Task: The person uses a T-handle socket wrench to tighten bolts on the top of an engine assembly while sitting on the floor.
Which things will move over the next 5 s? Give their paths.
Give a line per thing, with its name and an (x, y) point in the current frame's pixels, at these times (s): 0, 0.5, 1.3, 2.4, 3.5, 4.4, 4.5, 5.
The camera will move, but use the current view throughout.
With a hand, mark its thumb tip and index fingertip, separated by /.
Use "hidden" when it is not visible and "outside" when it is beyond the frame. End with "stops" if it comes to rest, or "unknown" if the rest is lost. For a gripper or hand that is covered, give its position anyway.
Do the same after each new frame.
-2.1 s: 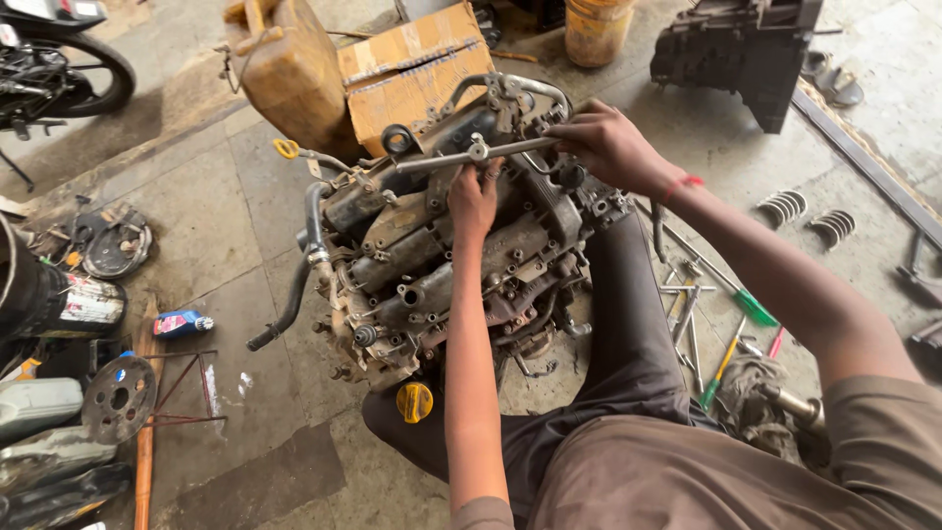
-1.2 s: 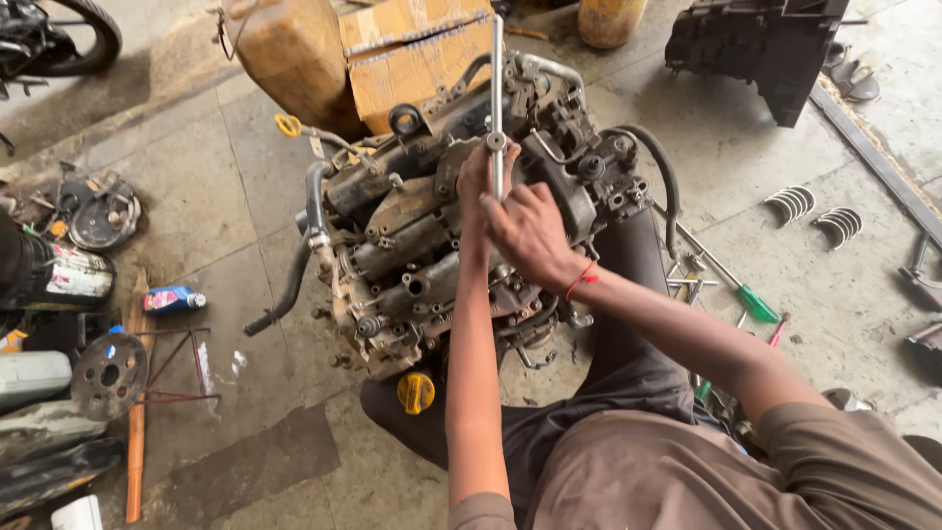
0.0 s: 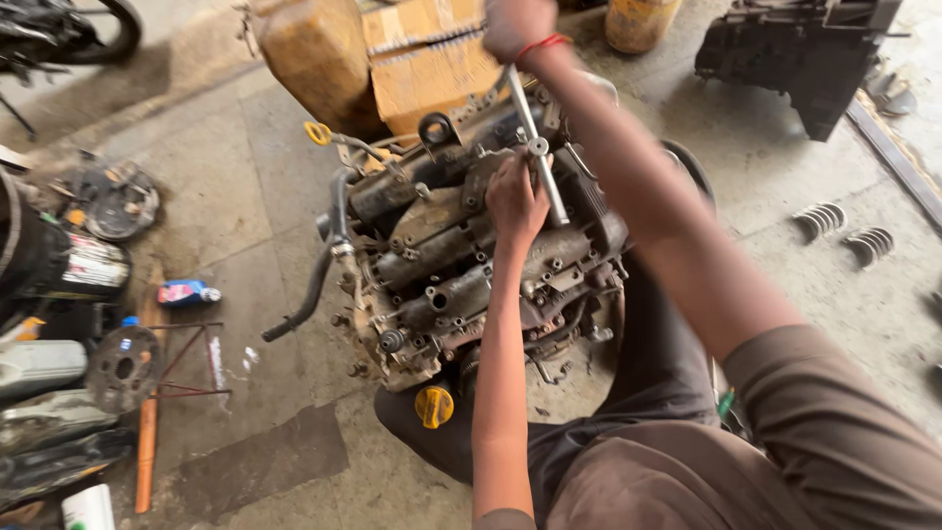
steel T-handle socket wrench: (539, 147) (541, 148) (532, 151) (534, 166) (536, 152) (534, 156) (530, 158) (526, 154)
right hand: (496, 37)/(502, 35) (659, 126)/(660, 132) (566, 170)/(584, 163) (490, 140)/(502, 137) (551, 28)/(555, 28) (629, 163)/(634, 159) (595, 165)/(602, 156) (539, 221)/(527, 203)

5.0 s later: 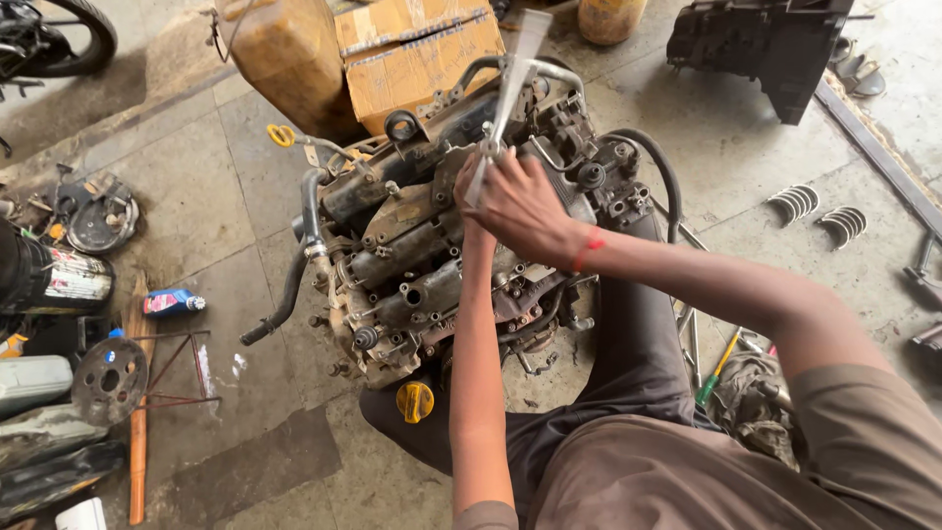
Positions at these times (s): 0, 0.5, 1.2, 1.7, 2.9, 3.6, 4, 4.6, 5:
left hand: (514, 163)/(491, 151) (512, 162)/(499, 158) (517, 154)/(506, 162) (514, 162)/(505, 160) (509, 154)/(498, 146) (510, 145)/(502, 148) (507, 146)/(498, 147) (508, 155)/(494, 139) (497, 152)/(492, 143)
right hand: (502, 208)/(490, 191) (458, 165)/(459, 138) (619, 161)/(619, 141) (535, 160)/(535, 153) (507, 138)/(507, 127) (488, 123)/(489, 104) (446, 63)/(459, 80) (528, 50)/(551, 53) (600, 140)/(593, 133)

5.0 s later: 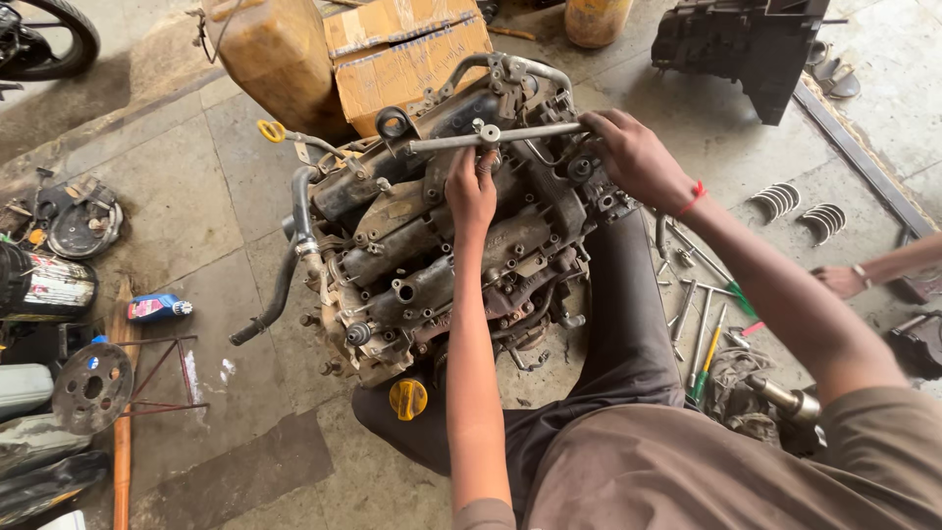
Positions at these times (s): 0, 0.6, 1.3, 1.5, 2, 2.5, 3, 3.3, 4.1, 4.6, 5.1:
right hand: (590, 138)/(582, 131) (600, 128)/(597, 123) (605, 160)/(613, 148) (604, 167)/(607, 151) (552, 241)/(571, 232) (488, 267)/(468, 236) (495, 206)/(456, 186) (518, 266)/(487, 230) (501, 140)/(474, 126) (506, 95)/(477, 96) (557, 68)/(561, 65)

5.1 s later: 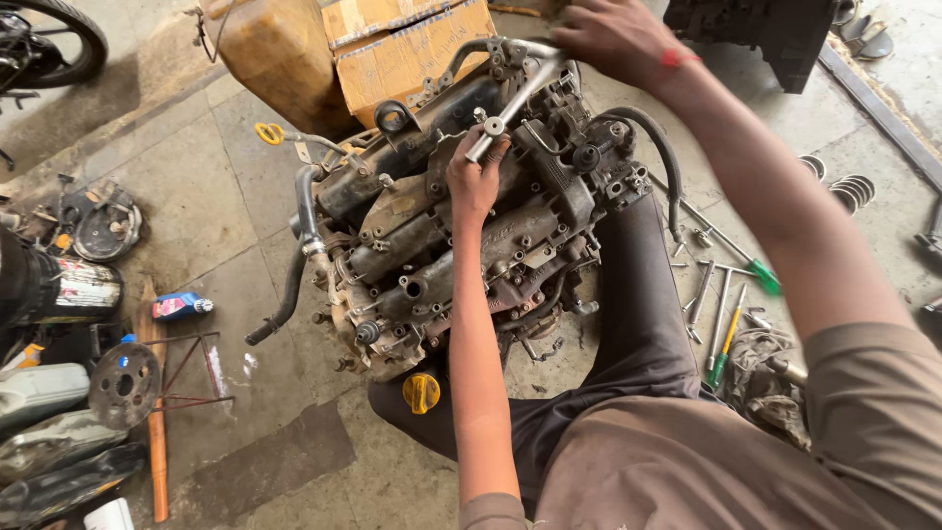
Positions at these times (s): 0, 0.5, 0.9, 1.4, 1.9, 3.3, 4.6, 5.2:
left hand: (506, 141)/(496, 128) (503, 135)/(490, 132) (500, 136)/(492, 133) (499, 142)/(489, 132) (500, 143)/(492, 134) (506, 146)/(493, 133) (500, 145)/(500, 128) (488, 159)/(484, 140)
right hand: (563, 46)/(568, 43) (652, 109)/(632, 92) (638, 154)/(628, 128) (581, 254)/(577, 236) (452, 280)/(438, 266) outside/(552, 2) (551, 281)/(546, 254) (499, 287)/(467, 277)

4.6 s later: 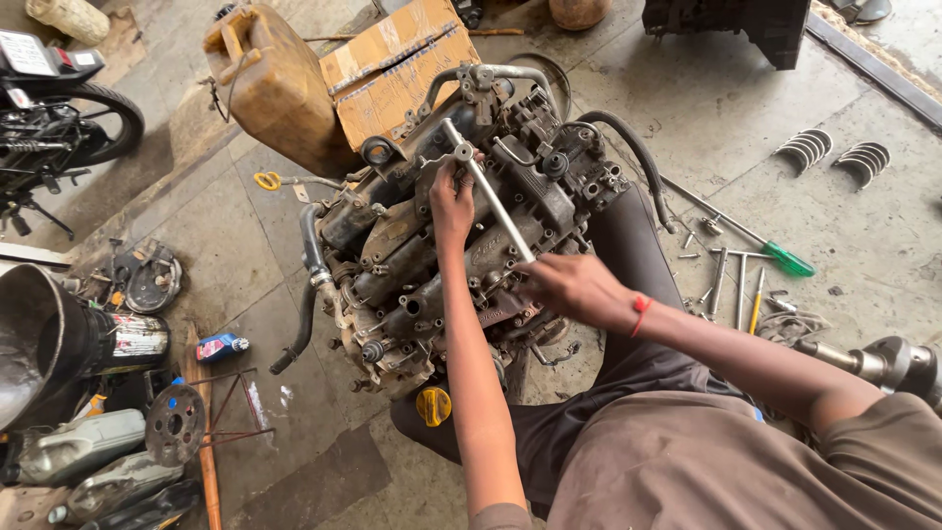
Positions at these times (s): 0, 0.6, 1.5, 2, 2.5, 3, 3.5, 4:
steel T-handle socket wrench: (464, 152) (456, 154) (450, 165) (458, 152) (460, 154) (456, 156) (466, 158) (457, 160)
right hand: (529, 288)/(520, 263) (480, 299)/(446, 292) (458, 235)/(430, 229) (514, 112)/(516, 109) (566, 140)/(542, 124) (528, 158)/(516, 156) (509, 195)/(513, 184) (463, 137)/(422, 134)

